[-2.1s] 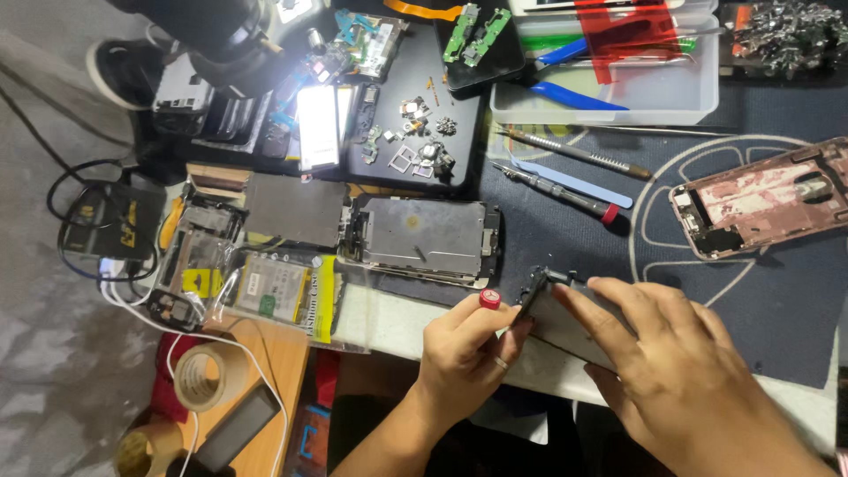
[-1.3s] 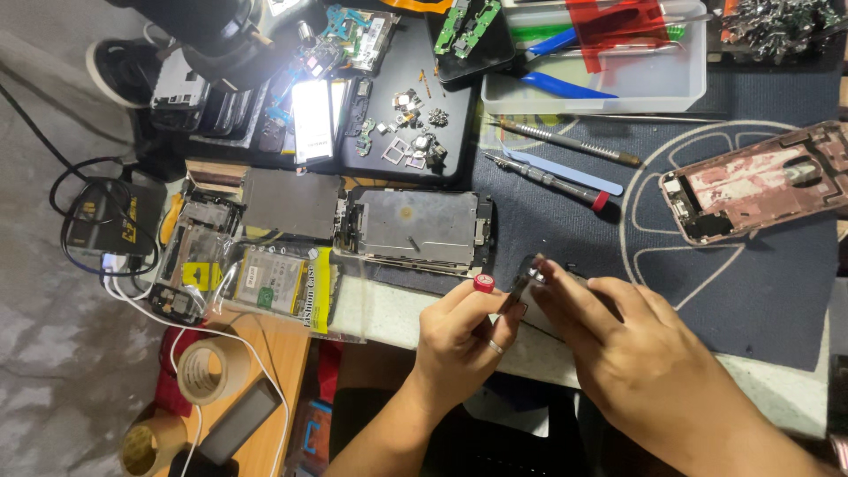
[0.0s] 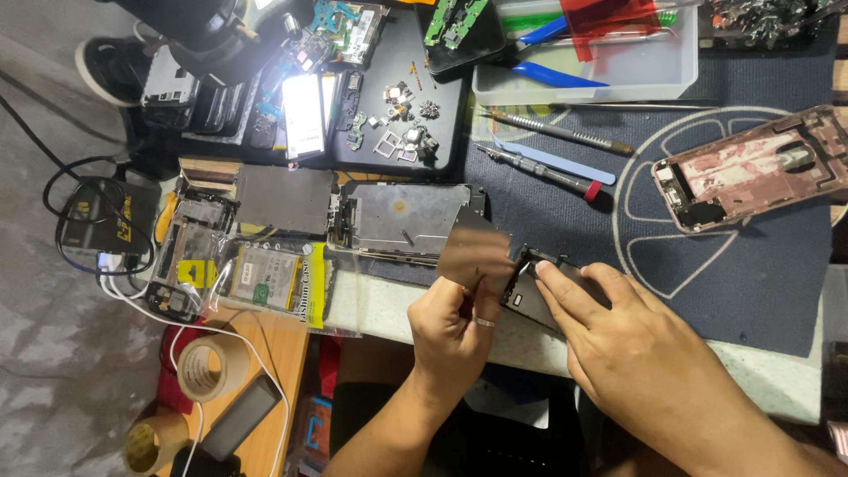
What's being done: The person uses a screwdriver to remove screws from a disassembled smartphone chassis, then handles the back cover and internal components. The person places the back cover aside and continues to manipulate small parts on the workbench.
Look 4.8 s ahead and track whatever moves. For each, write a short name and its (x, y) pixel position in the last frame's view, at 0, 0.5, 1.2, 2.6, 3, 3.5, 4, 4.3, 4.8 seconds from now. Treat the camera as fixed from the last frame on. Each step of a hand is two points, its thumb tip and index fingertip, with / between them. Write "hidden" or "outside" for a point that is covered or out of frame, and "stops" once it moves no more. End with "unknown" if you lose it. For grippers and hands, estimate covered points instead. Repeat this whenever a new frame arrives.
black phone display assembly: (543, 298) (548, 302) (539, 301) (569, 316) (569, 315) (541, 293) (544, 275) (558, 270) (575, 263)
thin metal shield plate: (476, 252) (504, 260) (487, 252) (462, 239) (449, 248) (445, 252) (477, 248) (482, 314) (255, 206)
red precision screwdriver: hidden (476, 268) hidden hidden hidden hidden hidden (400, 297) (226, 232)
left hand: (495, 272)/(504, 265) (511, 283)/(508, 279) (501, 277)/(501, 266) (481, 271)/(486, 271) (469, 280)/(472, 276) (466, 279)/(467, 279) (471, 285)/(470, 285) (437, 318)/(431, 313) (231, 251)/(228, 226)
right hand: (571, 350)/(550, 282) (542, 298)/(542, 255) (544, 276)/(537, 260) (559, 282)/(538, 264) (579, 292)/(559, 267) (565, 322)/(544, 295) (558, 334)/(520, 301) (546, 335)/(539, 302) (571, 320)/(545, 285)

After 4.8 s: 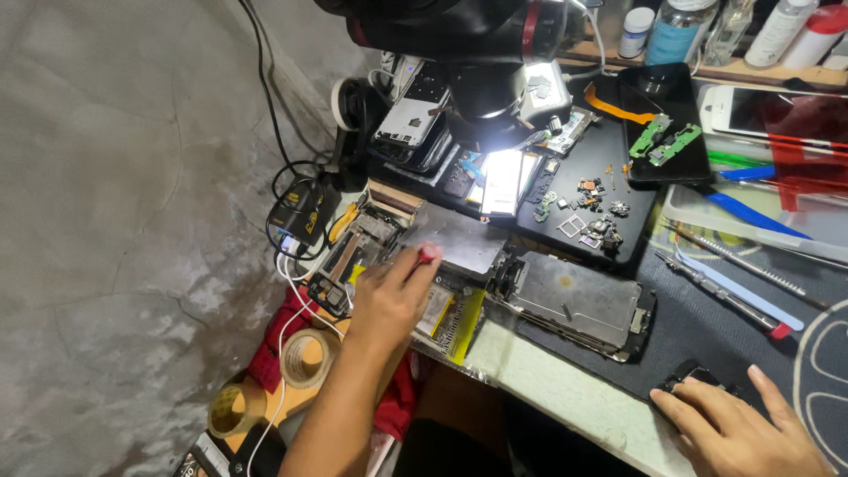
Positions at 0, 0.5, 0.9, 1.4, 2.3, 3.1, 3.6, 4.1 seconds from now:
black phone display assembly: (696, 384) (704, 418) (734, 443) (718, 426) (707, 429) (715, 405) outside (811, 379)
red precision screwdriver: (428, 254) (443, 253) (581, 309) (577, 269) (620, 354) (620, 339) (660, 387) (649, 390)
left hand: (422, 270)/(435, 251) (440, 277)/(456, 254) (570, 327)/(573, 322) (566, 285)/(568, 284) (632, 384)/(639, 382) (634, 365)/(639, 365) (689, 449)/(683, 427) (652, 433)/(647, 429)
right hand: (685, 439)/(664, 395) (725, 450)/(721, 413) (797, 474)/(806, 434) outside/(777, 429) outside/(748, 402) (733, 460)/(766, 360) outside (843, 385)/outside

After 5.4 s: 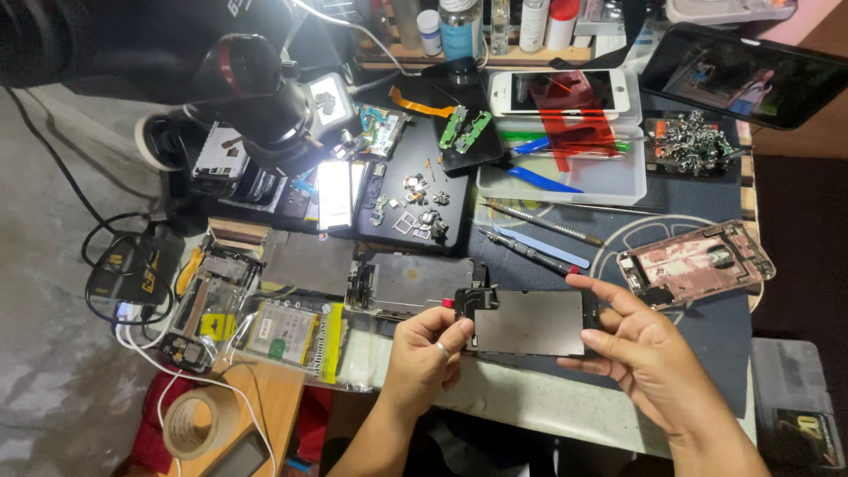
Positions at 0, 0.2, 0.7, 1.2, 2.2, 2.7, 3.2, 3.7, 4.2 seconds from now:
black phone display assembly: (527, 322) (538, 309) (545, 303) (521, 328) (542, 297) (461, 197) (340, 344) (257, 333) (231, 339)
red precision screwdriver: (447, 305) (461, 311) (292, 261) (433, 292) (450, 261) hidden hidden hidden hidden
red plastic film: (575, 119) (575, 119) (575, 119) (575, 119) (575, 119) (575, 119) (559, 114) (542, 142) (287, 268)
left hand: (466, 325)/(468, 334) (484, 353)/(476, 343) (319, 271)/(315, 259) (451, 316)/(462, 300) (482, 292)/(476, 285) (397, 240)/(396, 242) (286, 378)/(278, 373) (222, 384)/(214, 379) (200, 397)/(198, 393)
right hand: (587, 330)/(571, 282) (596, 318)/(582, 276) (603, 311)/(587, 278) (598, 346)/(587, 340) (608, 306)/(609, 272) (610, 229)/(616, 222) (545, 152)/(584, 107) (547, 160)/(550, 151) (324, 287)/(317, 259)

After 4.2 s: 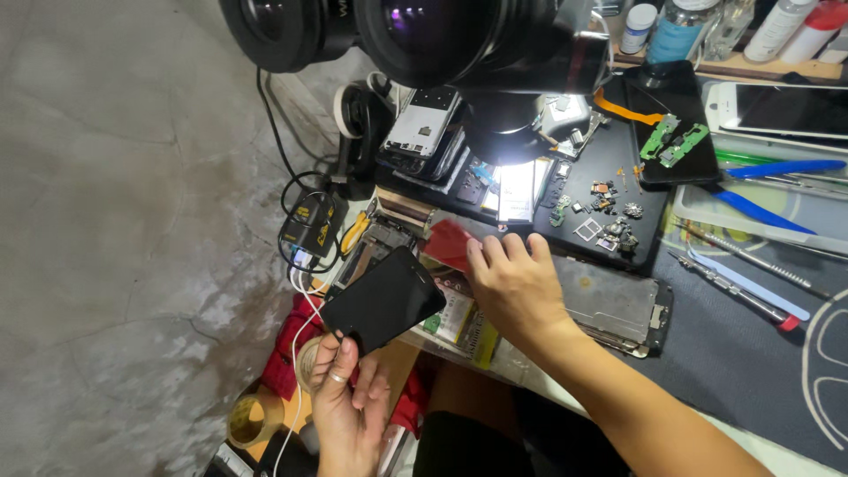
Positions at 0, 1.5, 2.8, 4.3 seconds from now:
black phone display assembly: (383, 299) (803, 101) (795, 150) (795, 150)
red precision screwdriver: hidden hidden (557, 312) (573, 345)
red plastic film: (448, 244) (468, 249) stops
phone display with stained metal backplate: (607, 301) (607, 301) (582, 301) (674, 414)
left hand: (344, 346)/(342, 342) (744, 93)/(749, 98) (565, 335)/(563, 316) (609, 393)/(600, 370)
right hand: (474, 269)/(475, 240) (642, 419)/(645, 401) (647, 348)/(666, 322) (705, 474)/(746, 397)

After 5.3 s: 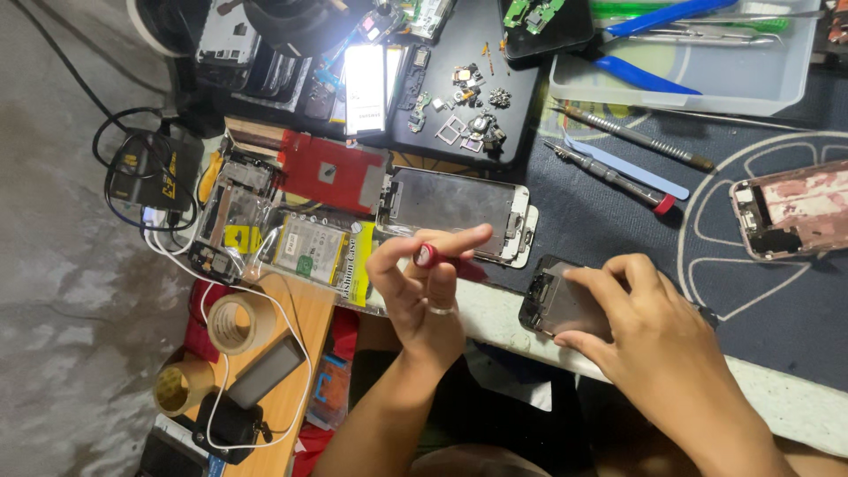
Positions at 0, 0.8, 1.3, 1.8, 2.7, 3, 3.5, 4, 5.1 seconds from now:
red precision screwdriver: (427, 256) (528, 275) (533, 274) (542, 274) (690, 78) (669, 38) stops
dark metal screwdriver with red cap: (612, 176) (612, 176) (612, 176) (612, 176) (612, 176) (612, 176) (612, 176) (632, 191) (486, 260)
left hand: (445, 270)/(421, 239) (530, 282)/(522, 265) (539, 278)/(532, 263) (571, 275)/(567, 249) (693, 76)/(731, 53) (647, 84)/(674, 72) (632, 103)/(668, 97) (631, 178)/(620, 175) (517, 263)/(483, 248)
right hand: (562, 341)/(574, 272) (568, 339)/(571, 272) (573, 342)/(572, 275) (564, 338)/(572, 280) (569, 309)/(580, 266) (574, 304)/(585, 260) (575, 296)/(589, 261) (590, 284)/(601, 255) (549, 299)/(558, 263)

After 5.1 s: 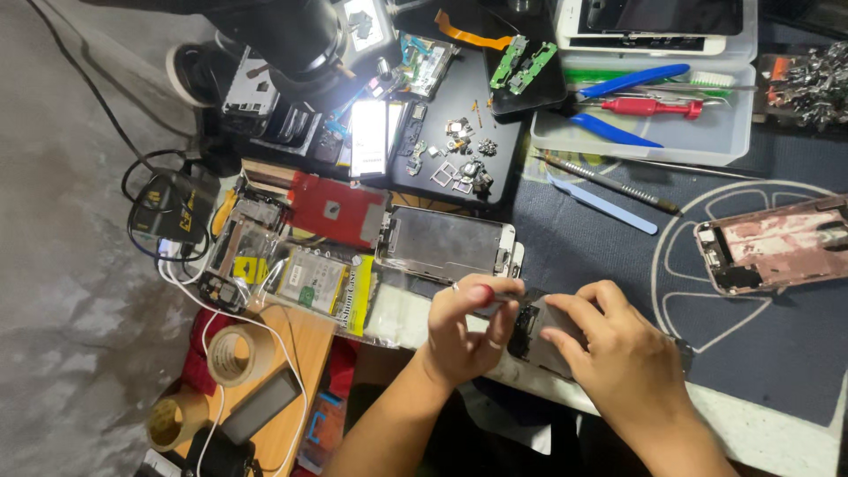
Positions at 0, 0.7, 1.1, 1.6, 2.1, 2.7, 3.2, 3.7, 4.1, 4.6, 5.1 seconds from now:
dark metal screwdriver with red cap: (486, 297) (503, 297) (501, 291) (504, 298) (514, 303) (516, 293) (536, 287) (519, 277) (526, 280) (518, 276) (531, 293)
left hand: (513, 299)/(481, 283) (519, 301)/(506, 285) (520, 298)/(498, 283) (524, 302)/(503, 293) (533, 307)/(519, 296) (537, 304)/(528, 281) (539, 296)/(543, 280) (539, 296)/(540, 277) (546, 297)/(546, 275) (537, 298)/(554, 273) (543, 293)/(547, 274)

